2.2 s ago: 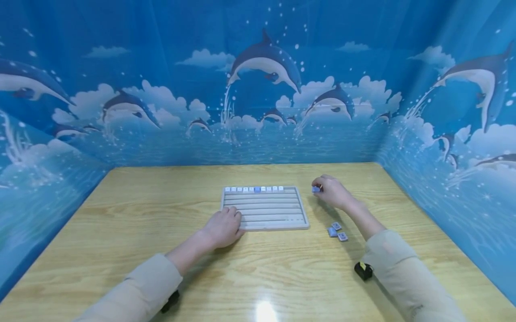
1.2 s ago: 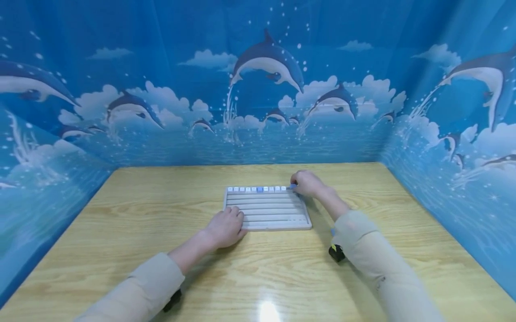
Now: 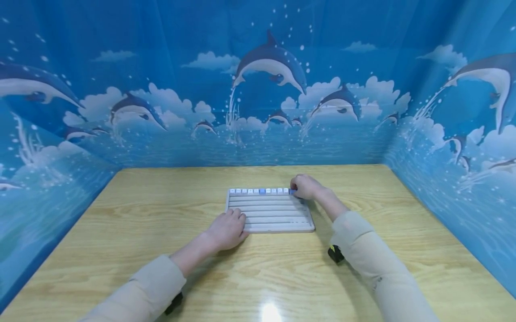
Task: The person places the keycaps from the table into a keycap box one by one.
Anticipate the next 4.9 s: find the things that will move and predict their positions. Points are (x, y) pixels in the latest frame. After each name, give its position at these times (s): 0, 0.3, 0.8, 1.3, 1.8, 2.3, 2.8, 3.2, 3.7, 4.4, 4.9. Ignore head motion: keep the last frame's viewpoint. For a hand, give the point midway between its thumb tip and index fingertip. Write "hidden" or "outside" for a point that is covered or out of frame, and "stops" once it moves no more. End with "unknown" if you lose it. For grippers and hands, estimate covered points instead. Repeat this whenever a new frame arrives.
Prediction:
white keycap: (342, 230) (342, 230) (342, 230) (342, 230) (342, 230) (342, 230) (342, 230) (345, 232) (335, 217) (323, 198) (310, 192)
right hand: (291, 192) (291, 192) (291, 192) (292, 192) (292, 191) (305, 192) (326, 211) (340, 229) (339, 220) (320, 199) (307, 194)

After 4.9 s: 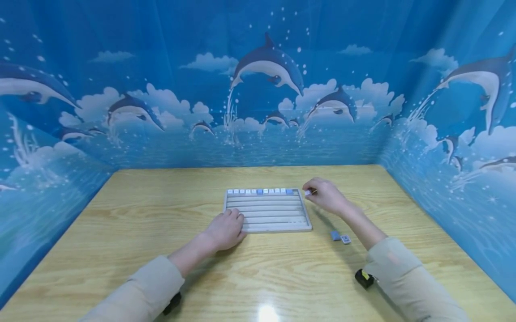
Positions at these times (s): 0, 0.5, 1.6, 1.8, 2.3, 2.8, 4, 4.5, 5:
white keycap: (307, 192) (289, 189) (246, 194) (240, 194) (231, 197) stops
right hand: (305, 194) (287, 191) (243, 196) (238, 196) (229, 197) stops

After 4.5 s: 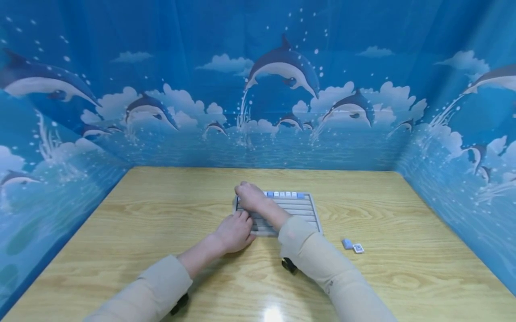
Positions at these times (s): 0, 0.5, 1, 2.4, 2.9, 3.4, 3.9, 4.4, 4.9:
right hand: (238, 197) (240, 198) (240, 195) (319, 218) (345, 236) (348, 246) (350, 247) (345, 246) (339, 236)

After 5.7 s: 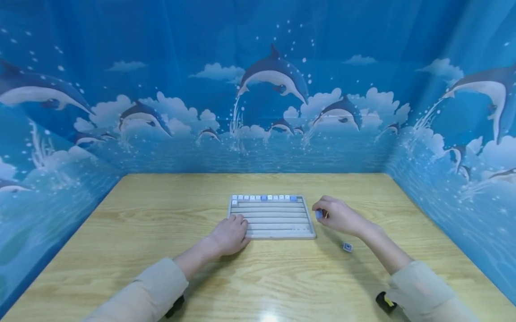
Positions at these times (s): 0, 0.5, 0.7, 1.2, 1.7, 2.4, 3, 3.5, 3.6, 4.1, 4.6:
blue keycap: (319, 215) (308, 207) (302, 206) (289, 205) (280, 199) (260, 199) (246, 200) (242, 202) stops
right hand: (316, 215) (304, 209) (298, 208) (282, 208) (275, 201) (256, 200) (244, 202) stops

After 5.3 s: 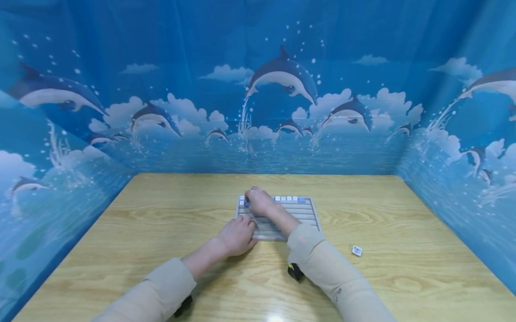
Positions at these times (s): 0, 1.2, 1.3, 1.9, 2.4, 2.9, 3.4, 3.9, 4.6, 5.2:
white keycap: (356, 250) (356, 250) (356, 250) (356, 250) (356, 250) (351, 241) (346, 233) (341, 224) (323, 217) (309, 211)
right hand: (247, 204) (277, 200) (283, 202) (321, 216) (348, 247) (355, 250) (352, 240) (343, 229) (322, 219) (308, 213)

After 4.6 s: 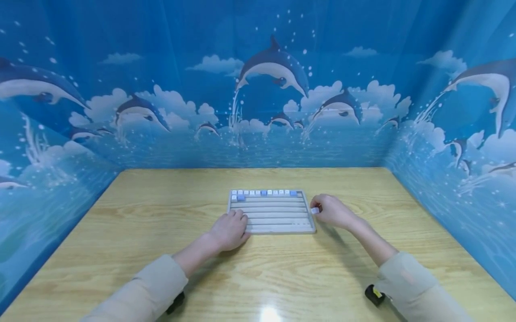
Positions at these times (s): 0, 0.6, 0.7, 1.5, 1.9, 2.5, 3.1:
white keycap: (314, 210) (301, 204) (299, 204) (274, 194) (261, 195) (251, 196) (247, 197)
right hand: (314, 212) (300, 206) (298, 206) (272, 196) (259, 195) (251, 198) (247, 197)

